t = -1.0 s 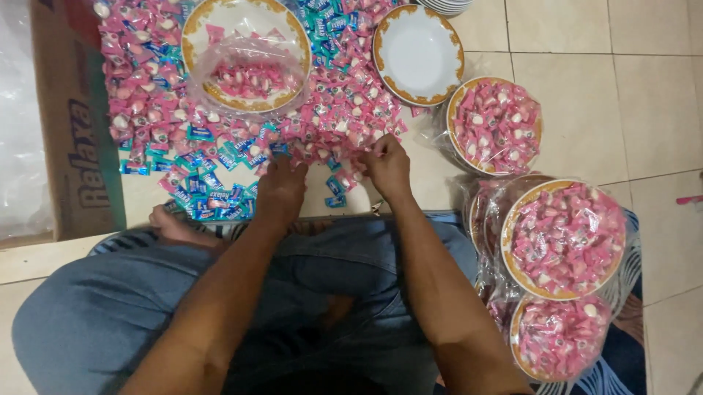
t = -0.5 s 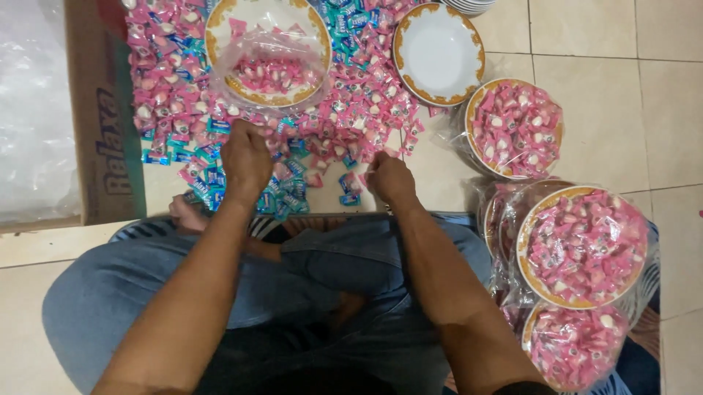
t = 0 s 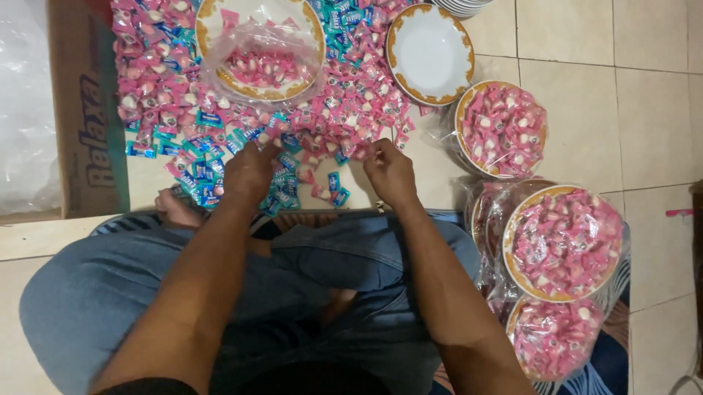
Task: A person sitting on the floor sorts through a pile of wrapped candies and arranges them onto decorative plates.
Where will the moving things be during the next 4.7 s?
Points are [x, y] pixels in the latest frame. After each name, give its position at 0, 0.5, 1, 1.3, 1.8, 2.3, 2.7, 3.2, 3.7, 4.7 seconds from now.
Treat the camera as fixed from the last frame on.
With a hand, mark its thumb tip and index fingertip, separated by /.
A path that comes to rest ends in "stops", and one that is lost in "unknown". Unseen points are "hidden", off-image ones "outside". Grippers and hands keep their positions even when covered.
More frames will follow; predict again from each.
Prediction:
handful of pink wrapped candies: [267, 143] [246, 145] hidden hidden hidden hidden hidden hidden hidden hidden
handful of pink wrapped candies: [371, 155] [319, 184] [273, 73] hidden hidden hidden hidden hidden hidden hidden
handful of pink wrapped candies: hidden hidden hidden hidden hidden hidden hidden [272, 146] [250, 132] [239, 79]
handful of pink wrapped candies: hidden hidden hidden hidden hidden hidden [328, 161] [313, 157] [315, 165] [285, 106]
left hand: [267, 166]/[273, 157] [249, 149]/[249, 138] [248, 43]/[228, 31] [169, 97]/[163, 95] [192, 156]/[190, 160] [260, 145]/[267, 141] [276, 165]/[272, 163] [271, 151]/[272, 141] [244, 135]/[258, 123] [256, 70]/[243, 72]
right hand: [367, 159]/[369, 152] [318, 196]/[324, 184] [308, 31]/[298, 55] [346, 95]/[327, 103] [333, 164]/[333, 161] [312, 198]/[312, 188] [330, 171]/[334, 171] [312, 163]/[319, 152] [316, 168]/[318, 163] [281, 110]/[275, 124]

